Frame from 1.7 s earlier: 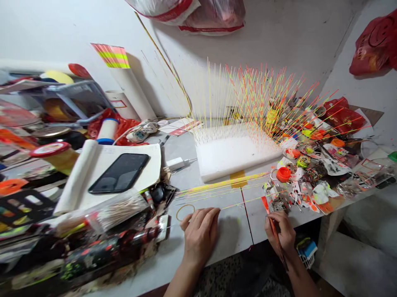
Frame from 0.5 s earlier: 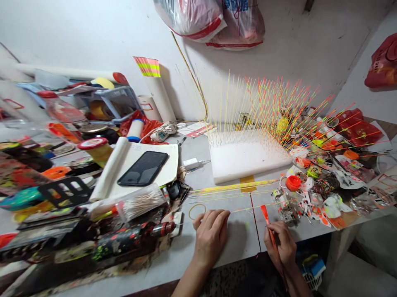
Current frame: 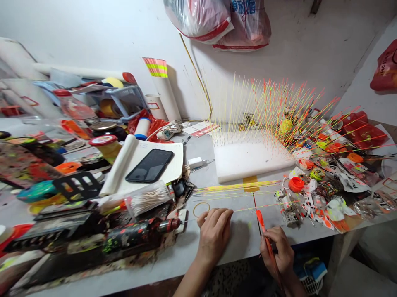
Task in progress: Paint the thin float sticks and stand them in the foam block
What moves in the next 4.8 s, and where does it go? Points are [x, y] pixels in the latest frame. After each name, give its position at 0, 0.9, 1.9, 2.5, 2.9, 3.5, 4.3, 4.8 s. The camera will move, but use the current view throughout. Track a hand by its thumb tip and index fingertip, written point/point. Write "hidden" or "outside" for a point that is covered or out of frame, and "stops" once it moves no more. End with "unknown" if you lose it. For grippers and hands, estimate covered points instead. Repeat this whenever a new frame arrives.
orange-tipped paintbrush: [268, 243] [267, 242] [256, 248] [248, 253] [246, 251] [239, 261] [234, 255] [220, 266]
thin yellow float stick: [251, 209] [250, 209] [238, 212] [238, 213] [237, 213] [237, 214] [236, 214] [229, 217]
left hand: [228, 215]/[233, 213] [228, 215]/[234, 214] [212, 219]/[218, 218] [211, 220]/[217, 218] [211, 220]/[217, 219] [211, 220]/[218, 219] [209, 222]/[217, 221] [194, 226]/[203, 222]
right hand: [266, 238]/[263, 237] [265, 236]/[261, 234] [254, 236]/[250, 235] [245, 243]/[242, 242] [243, 241]/[240, 238] [237, 250]/[232, 249] [233, 245]/[227, 244] [220, 256]/[212, 256]

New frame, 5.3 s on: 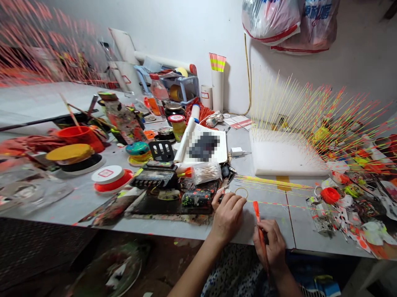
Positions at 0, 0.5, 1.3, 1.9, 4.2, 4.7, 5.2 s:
orange-tipped paintbrush: [262, 238] [261, 241] [252, 236] [253, 248] hidden [345, 242] [368, 213]
thin yellow float stick: [268, 204] [268, 204] [265, 204] [268, 203] [290, 120] hidden hidden
left hand: [240, 203]/[247, 202] [239, 203]/[247, 203] [234, 204]/[242, 201] [235, 200]/[242, 201] [292, 147]/[290, 147] [271, 190]/[272, 182] [262, 182]/[261, 183]
right hand: [260, 229]/[256, 226] [259, 234]/[255, 231] [249, 229]/[245, 224] [252, 247]/[248, 246] unknown

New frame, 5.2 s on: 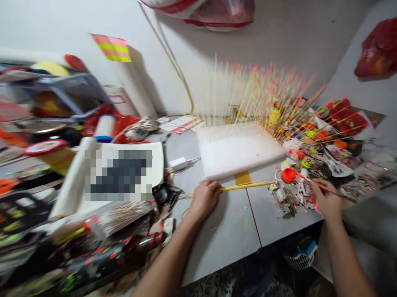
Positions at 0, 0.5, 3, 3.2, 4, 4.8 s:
orange-tipped paintbrush: [321, 186] [305, 173] hidden [338, 201] [319, 234] [305, 226]
thin yellow float stick: hidden hidden [252, 221] [243, 212] [255, 204] [253, 204]
left hand: [222, 190]/[222, 191] [219, 186]/[219, 189] [216, 228]/[227, 227] [210, 224]/[220, 224] [231, 213]/[235, 213] [229, 212]/[232, 211]
right hand: [312, 184]/[312, 184] [293, 165]/[297, 174] unknown

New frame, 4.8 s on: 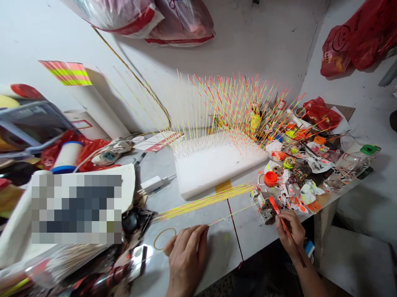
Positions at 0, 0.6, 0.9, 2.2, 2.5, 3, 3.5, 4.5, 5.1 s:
orange-tipped paintbrush: [286, 229] [284, 230] [284, 230] [272, 240] [272, 239] [267, 249] [262, 245] [253, 250] [248, 257]
thin yellow float stick: [231, 215] [230, 216] [231, 216] [221, 221] [220, 222] [219, 222] [219, 224] [216, 225] [215, 226]
left hand: [204, 230]/[208, 228] [204, 230]/[207, 228] [203, 230]/[207, 227] [186, 241]/[191, 238] [186, 242]/[191, 238] [186, 241]/[191, 238] [187, 241]/[190, 239] [184, 244]/[191, 239] [183, 244]/[189, 240]
right hand: [278, 218]/[279, 219] [277, 219]/[276, 220] [278, 217]/[277, 218] [267, 228]/[265, 226] [267, 227]/[265, 224] [262, 237]/[260, 236] [258, 233]/[255, 231] [250, 239]/[246, 238] [246, 249]/[242, 249]

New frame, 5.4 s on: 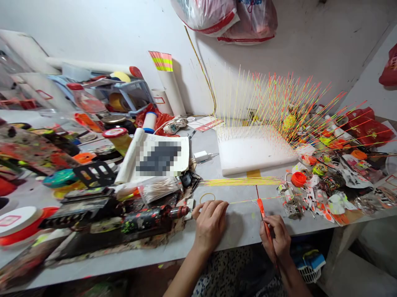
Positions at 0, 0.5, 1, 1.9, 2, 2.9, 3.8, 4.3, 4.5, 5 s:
orange-tipped paintbrush: [268, 233] [269, 236] [324, 184] [319, 177] [317, 186] [258, 237] [258, 236] [249, 239] stops
right hand: [266, 224]/[262, 222] [266, 230]/[264, 228] [316, 176]/[315, 183] [312, 175]/[309, 177] [309, 182]/[305, 182] [257, 229]/[253, 228] [255, 227]/[253, 225] [247, 233]/[243, 231] [245, 229]/[241, 228] [246, 230]/[242, 228]

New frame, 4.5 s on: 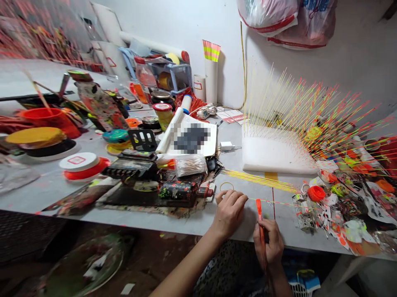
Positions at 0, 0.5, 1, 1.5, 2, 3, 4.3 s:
orange-tipped paintbrush: [262, 236] [263, 236] [253, 237] [251, 235] [247, 239] [241, 239] [231, 232]
thin yellow float stick: [264, 201] [265, 201] [259, 200] [259, 201] [258, 201] [254, 201] [251, 200]
left hand: [242, 199]/[248, 201] [243, 199]/[248, 200] [230, 199]/[237, 198] [230, 199]/[237, 199] [228, 199]/[236, 199] [222, 198]/[230, 198] [215, 200]/[224, 195]
right hand: [261, 226]/[258, 223] [262, 227]/[258, 224] [251, 228]/[248, 226] [251, 225]/[247, 222] [246, 232]/[242, 229] [240, 231]/[236, 227] [231, 227]/[226, 224]

